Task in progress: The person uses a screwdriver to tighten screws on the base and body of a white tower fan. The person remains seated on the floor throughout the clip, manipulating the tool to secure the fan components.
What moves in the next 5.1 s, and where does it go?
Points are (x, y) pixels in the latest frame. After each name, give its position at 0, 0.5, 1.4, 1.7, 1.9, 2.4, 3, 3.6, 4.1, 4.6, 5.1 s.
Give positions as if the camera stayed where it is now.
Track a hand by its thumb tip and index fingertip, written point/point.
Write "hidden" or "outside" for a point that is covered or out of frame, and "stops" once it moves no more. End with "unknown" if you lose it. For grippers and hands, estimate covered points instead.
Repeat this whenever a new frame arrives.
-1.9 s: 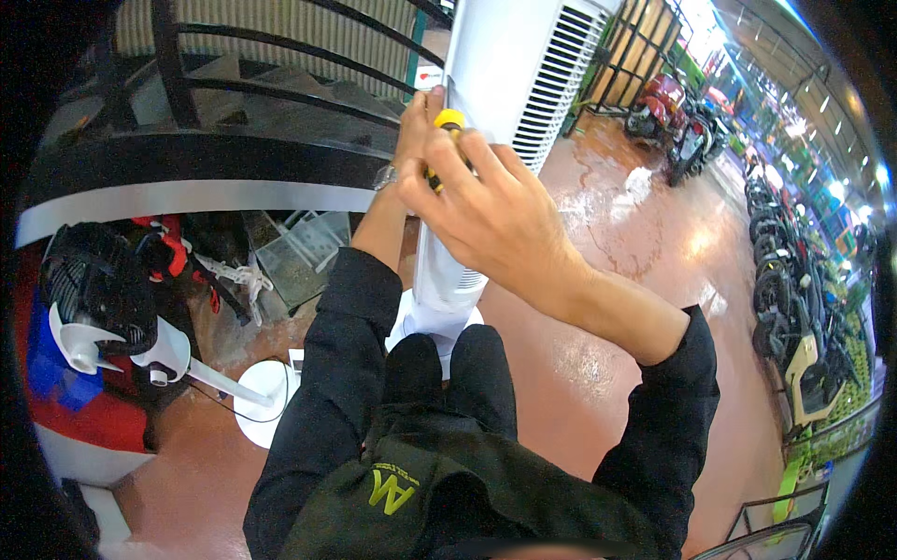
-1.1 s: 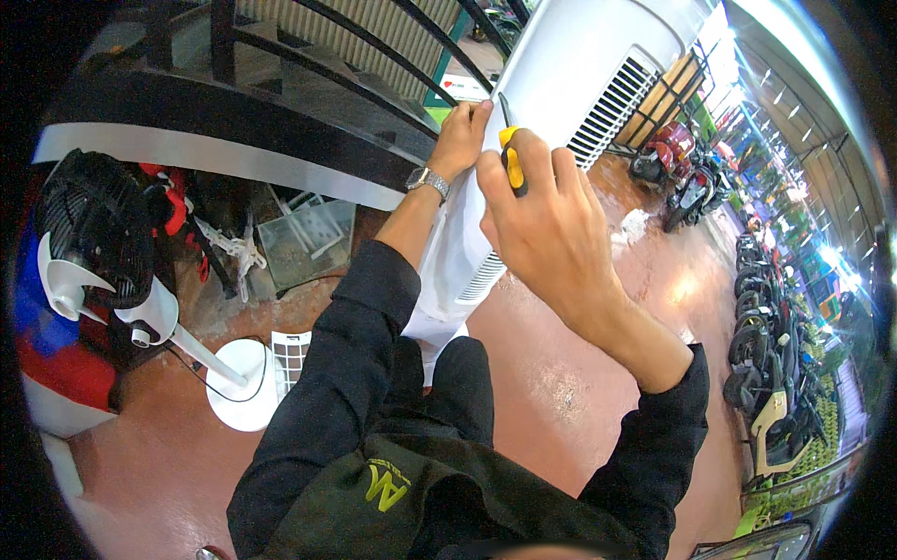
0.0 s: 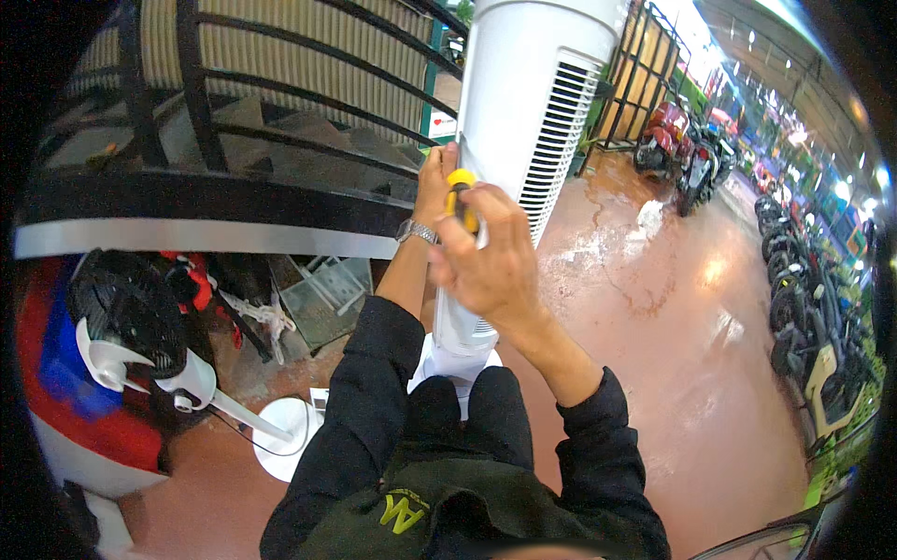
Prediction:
yellow and black screwdriver: (461, 181) (478, 173) (475, 172) (456, 208) (471, 172) (463, 177) (484, 225) (447, 220) (448, 173) (453, 173) (475, 214)
left hand: (450, 146)/(454, 162) (457, 156)/(454, 173) (464, 146)/(461, 163) (455, 147)/(456, 161) (457, 142)/(456, 156) (459, 142)/(459, 156) (460, 145)/(457, 154) (452, 163)/(445, 151) (464, 148)/(461, 151) (463, 150)/(458, 153) (459, 162)/(449, 154)
right hand: (440, 241)/(444, 217) (446, 224)/(450, 201) (446, 226)/(448, 202) (441, 232)/(434, 210) (458, 212)/(464, 206) (454, 228)/(449, 220) (458, 232)/(438, 229) (419, 214)/(388, 210) (434, 238)/(426, 232) (443, 213)/(437, 211) (444, 202)/(428, 198)

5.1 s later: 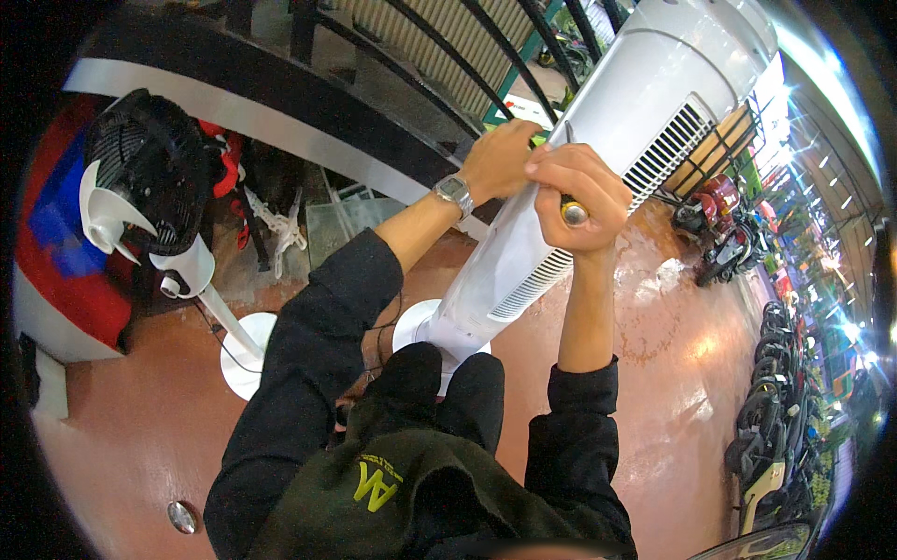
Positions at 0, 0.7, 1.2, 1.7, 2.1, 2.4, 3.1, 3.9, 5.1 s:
yellow and black screwdriver: (570, 204) (560, 152) (636, 268) (585, 395) (602, 410) (599, 396) (606, 371) (616, 380) (664, 362)
small metal screw: hidden hidden hidden hidden hidden hidden (472, 322) (515, 317) (632, 224)
left hand: (545, 150)/(536, 138) (556, 128)/(553, 133) (449, 215)/(440, 187) (348, 373)/(347, 376) (353, 373)/(351, 376) (359, 356)/(355, 356) (472, 324)/(466, 281) (505, 320)/(511, 276) (625, 237)/(626, 226)
right hand: (543, 180)/(535, 170) (525, 175)/(533, 167) (660, 308)/(652, 324) (632, 371)/(633, 384) (649, 390)/(646, 402) (648, 377)/(644, 393) (675, 377)/(680, 379) (672, 388)/(675, 386) (666, 451)/(679, 428)

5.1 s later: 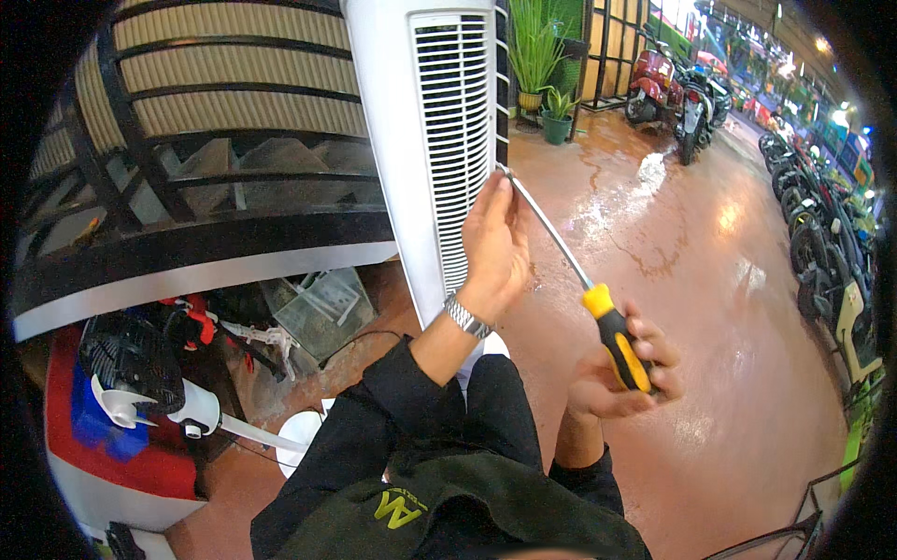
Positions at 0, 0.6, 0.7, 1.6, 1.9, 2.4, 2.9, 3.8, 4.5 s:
yellow and black screwdriver: (598, 300) (569, 208) (568, 206) (543, 179) (533, 173) (525, 162) (512, 163) (513, 153) (501, 147)
small metal screw: (500, 168) (510, 125) (506, 120) hidden hidden hidden hidden hidden hidden
left hand: (499, 187)/(499, 173) (518, 145)/(505, 130) (515, 142)/(503, 132) (489, 145)/(499, 132) (485, 147)/(497, 136) (501, 156)/(525, 141) (488, 145)/(505, 147) (494, 153)/(523, 144) (479, 151)/(513, 141)
right hand: (653, 406)/(661, 368) (577, 300)/(599, 259) (580, 300)/(598, 257) (525, 254)/(555, 218) (506, 245)/(540, 210) (525, 207)/(560, 186) (510, 221)/(535, 189) (513, 214)/(520, 168) (500, 210)/(497, 160)

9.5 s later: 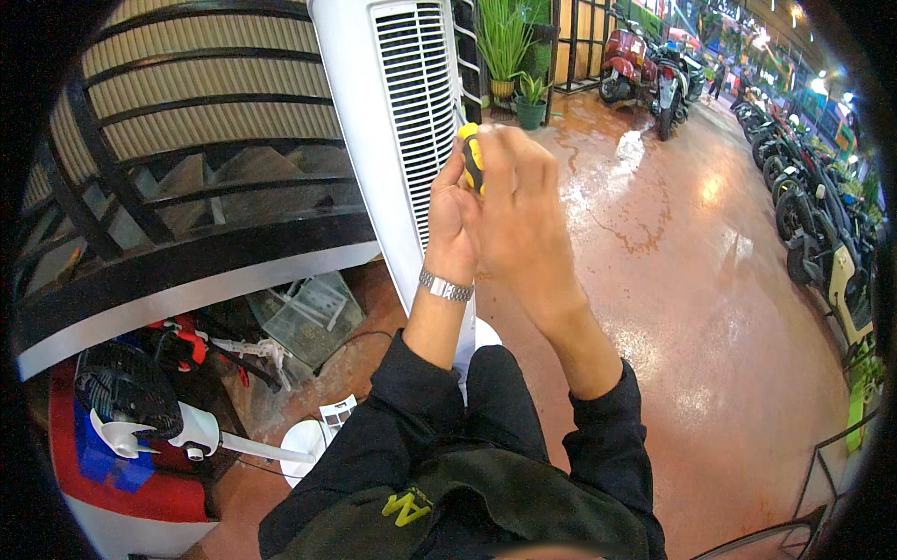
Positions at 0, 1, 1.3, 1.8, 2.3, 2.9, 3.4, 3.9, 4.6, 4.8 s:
yellow and black screwdriver: (468, 134) (474, 136) (486, 132) (485, 133) (478, 128) (481, 125) (481, 133) (488, 144) (481, 153) (488, 144)
left hand: (446, 139)/(481, 130) (456, 137)/(483, 133) (476, 138)/(498, 127) (413, 152)/(397, 142) (394, 146)/(323, 99) (320, 124)/(356, 119) (328, 119)/(360, 108) stops
right hand: (467, 189)/(476, 141) (469, 198)/(473, 150) (489, 182)/(503, 141) (491, 172)/(505, 134) (484, 176)/(484, 148) (492, 176)/(494, 141) (486, 195)/(476, 158) (496, 204)/(493, 175) (479, 201)/(491, 175) (495, 195)/(503, 170)

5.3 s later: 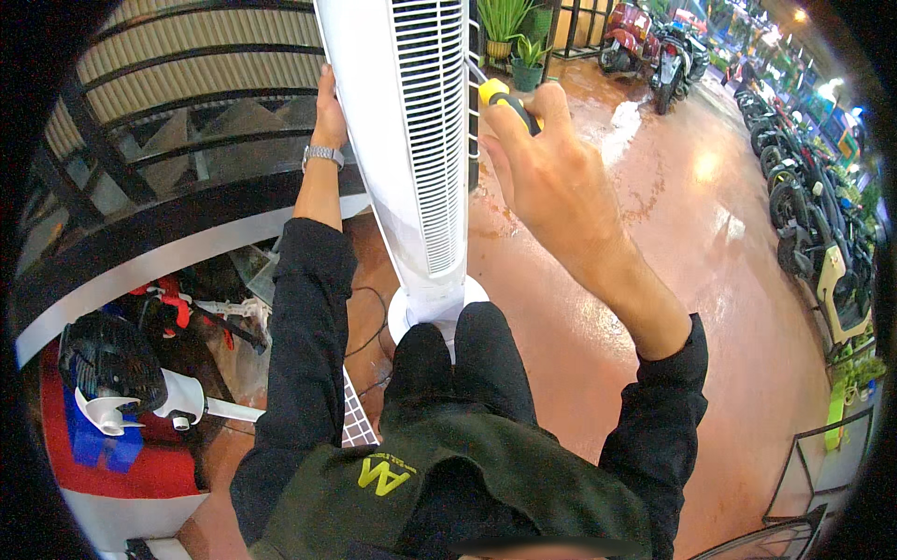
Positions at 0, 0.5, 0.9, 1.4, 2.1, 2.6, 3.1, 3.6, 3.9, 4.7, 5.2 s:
yellow and black screwdriver: (493, 92) (493, 90) (489, 95) (478, 116) (518, 105) (651, 218) (609, 322) (559, 328) (482, 325) (472, 328) (458, 336)
small metal screw: hidden hidden hidden hidden hidden hidden hidden hidden (348, 327) (341, 304) (342, 303)
left hand: (325, 65)/(358, 57) (324, 67)/(360, 57) (325, 60)/(368, 47) (322, 61)/(365, 49) (331, 52)/(375, 43) (331, 277)/(327, 272) (383, 369)/(382, 366) (365, 357)/(363, 358) (339, 327)/(333, 320) (339, 308)/(318, 287) (333, 301)/(316, 275)
right hand: (505, 146)/(503, 113) (506, 127)/(518, 113) (504, 119)/(519, 104) (500, 113)/(510, 111) (492, 97)/(519, 95) (663, 252)/(672, 213) (616, 335)/(621, 318) (568, 341)/(574, 321) (504, 340)/(499, 317) (498, 345)/(491, 320) (486, 349)/(476, 331)

